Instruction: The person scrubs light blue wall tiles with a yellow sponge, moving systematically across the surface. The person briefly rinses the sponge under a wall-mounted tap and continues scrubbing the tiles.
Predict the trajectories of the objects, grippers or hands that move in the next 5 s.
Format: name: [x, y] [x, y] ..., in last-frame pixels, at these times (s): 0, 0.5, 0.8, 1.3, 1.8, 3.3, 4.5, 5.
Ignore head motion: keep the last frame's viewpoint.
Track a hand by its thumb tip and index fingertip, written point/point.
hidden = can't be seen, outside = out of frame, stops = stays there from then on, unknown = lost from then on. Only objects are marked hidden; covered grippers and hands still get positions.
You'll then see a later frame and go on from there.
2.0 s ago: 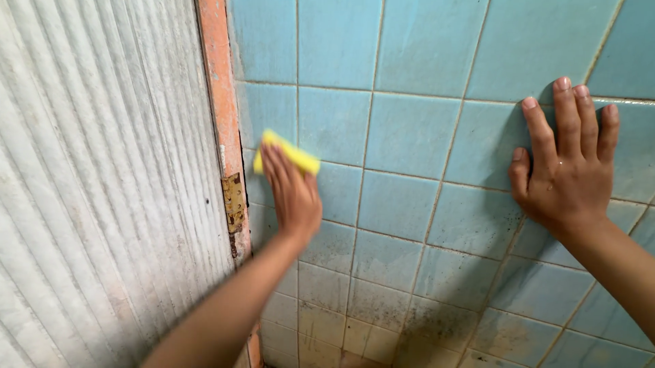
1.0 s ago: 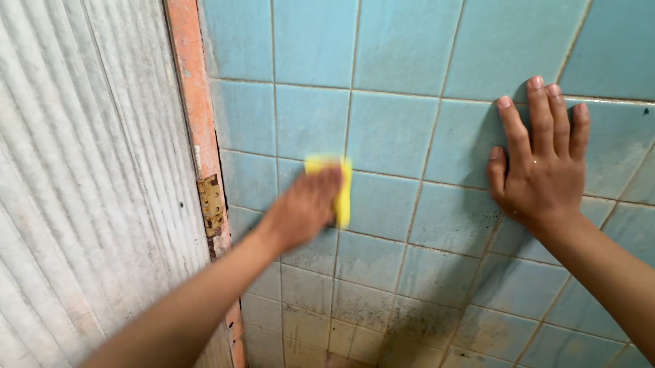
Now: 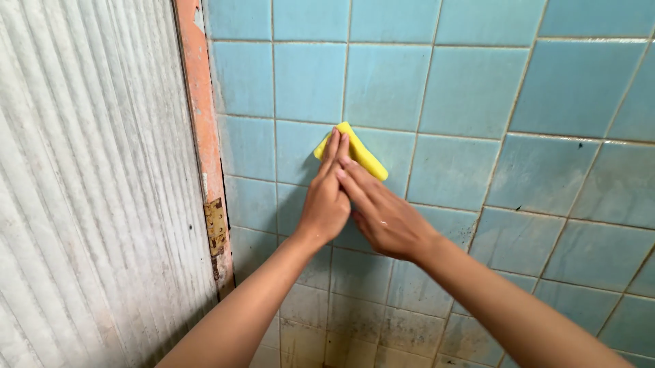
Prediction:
yellow sponge: [350, 153] [454, 61] [362, 221] [396, 142] [457, 29] [529, 52] [555, 89] [516, 126]
left hand: [341, 173]/[343, 134] [316, 152]/[312, 112] [327, 145]/[316, 104] [342, 160]/[313, 111] [345, 161]/[314, 112] [344, 162]/[315, 116] [351, 167]/[325, 122] [350, 169]/[321, 124]
right hand: [356, 215]/[343, 174] [420, 98]/[432, 54] [359, 245]/[337, 223] [400, 167]/[371, 145] [438, 80]/[412, 36] [522, 87]/[492, 51] [529, 144]/[529, 78] [498, 172]/[491, 117]

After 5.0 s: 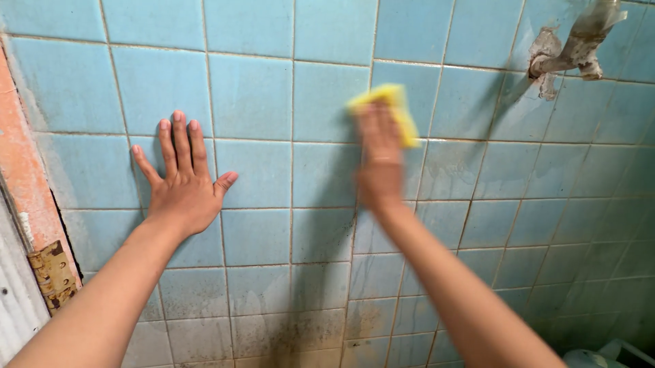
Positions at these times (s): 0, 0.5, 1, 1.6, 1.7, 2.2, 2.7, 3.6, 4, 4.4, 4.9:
yellow sponge: [385, 116] [308, 222] [342, 236] [353, 78] [306, 141] [330, 158] [396, 110] [476, 75] [469, 105] [390, 81] [460, 149]
left hand: [234, 172]/[190, 123] [239, 174]/[197, 126] [244, 176]/[203, 128] [239, 177]/[200, 130] [236, 178]/[197, 131] [239, 175]/[201, 129] [240, 174]/[203, 127] [294, 201]/[278, 125] stops
right hand: [377, 160]/[364, 108] [319, 238]/[291, 231] [352, 251]/[327, 249] [350, 113]/[318, 82] [318, 184]/[278, 160] [340, 193]/[310, 171] [397, 151]/[367, 123] [461, 112]/[451, 59] [472, 145]/[446, 105] [412, 109]/[372, 86] [464, 171]/[442, 153]

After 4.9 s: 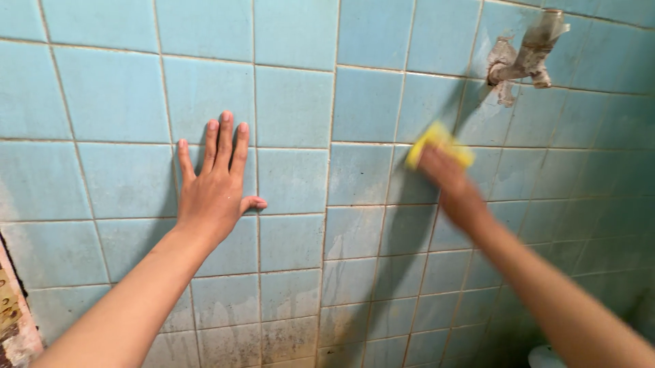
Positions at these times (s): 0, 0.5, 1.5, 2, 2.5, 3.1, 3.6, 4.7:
yellow sponge: [439, 151] [431, 184] [426, 196] [329, 120] [309, 196] [378, 193] [407, 208] [324, 181]
right hand: [444, 174]/[420, 155] [448, 207]/[415, 187] [433, 218]/[407, 195] [364, 146]/[305, 132] [321, 203]/[284, 202] [385, 222]/[360, 197] [408, 230]/[384, 209] [328, 212]/[303, 192]

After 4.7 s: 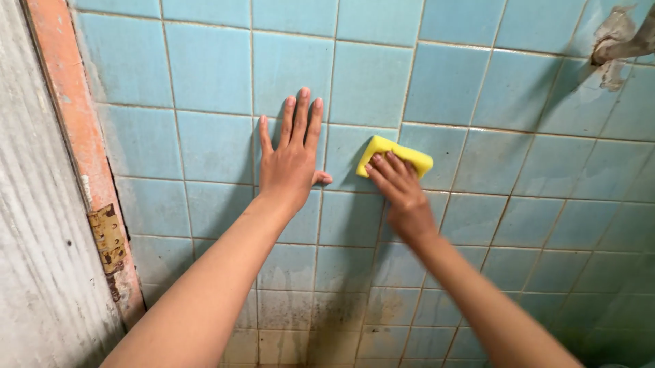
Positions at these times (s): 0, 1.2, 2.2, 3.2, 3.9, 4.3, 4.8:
yellow sponge: [394, 160] [335, 4] [412, 56] [554, 131] [448, 248] [435, 229] [368, 258]
left hand: [329, 184]/[317, 102] [331, 174]/[323, 95] [334, 171]/[322, 94] [335, 173]/[324, 95] [334, 176]/[323, 99] [332, 178]/[318, 100] [325, 186]/[313, 108]
right hand: [393, 191]/[373, 169] [360, 57]/[319, 5] [426, 90]/[389, 61] [535, 164]/[541, 123] [458, 264]/[430, 253] [442, 243]/[411, 225] [383, 270]/[345, 262]

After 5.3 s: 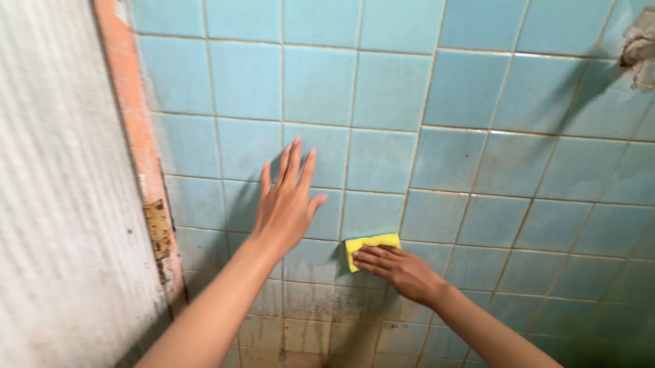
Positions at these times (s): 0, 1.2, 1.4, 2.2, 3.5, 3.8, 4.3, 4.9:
yellow sponge: [372, 250] [312, 94] [282, 104] [299, 178] [379, 200] [426, 161] [562, 214] [560, 194]
left hand: [323, 197]/[310, 148] [233, 214]/[211, 171] [227, 221]/[208, 186] [222, 239]/[208, 198] [316, 211]/[327, 149] [315, 208]/[326, 148] [408, 230]/[395, 155] [407, 220]/[396, 146]
right hand: [380, 260]/[350, 252] [331, 121]/[292, 108] [287, 142]/[258, 120] [322, 198]/[283, 193] [389, 221]/[360, 206] [433, 187]/[408, 168] [538, 229]/[559, 196] [536, 220]/[541, 188]

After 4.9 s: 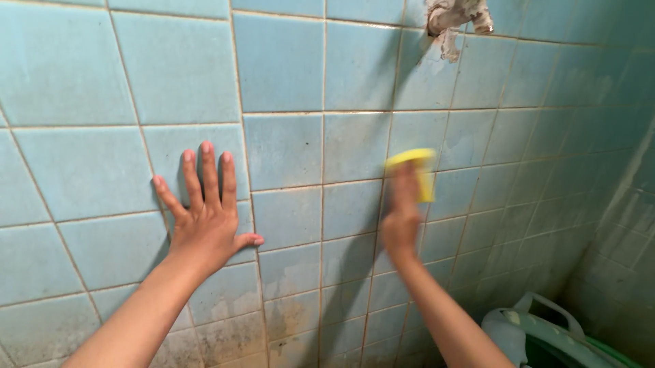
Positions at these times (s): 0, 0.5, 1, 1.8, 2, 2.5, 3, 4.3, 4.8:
yellow sponge: [411, 175] [406, 129] [372, 67] [256, 35] outside [192, 31] [156, 50] [260, 189] [243, 209]
left hand: [265, 244]/[223, 155] [264, 246]/[224, 156] [263, 246]/[223, 160] [258, 249]/[221, 163] [254, 251]/[221, 169] [120, 216]/[19, 134] [119, 211]/[20, 128] [116, 213]/[16, 132] [119, 213]/[23, 134]
right hand: [398, 206]/[394, 172] [403, 153]/[397, 121] [381, 108]/[353, 65] [300, 69]/[234, 38] [284, 39]/outside [219, 82]/[145, 27] [203, 106]/[122, 77] [272, 215]/[234, 203] [256, 235]/[217, 211]

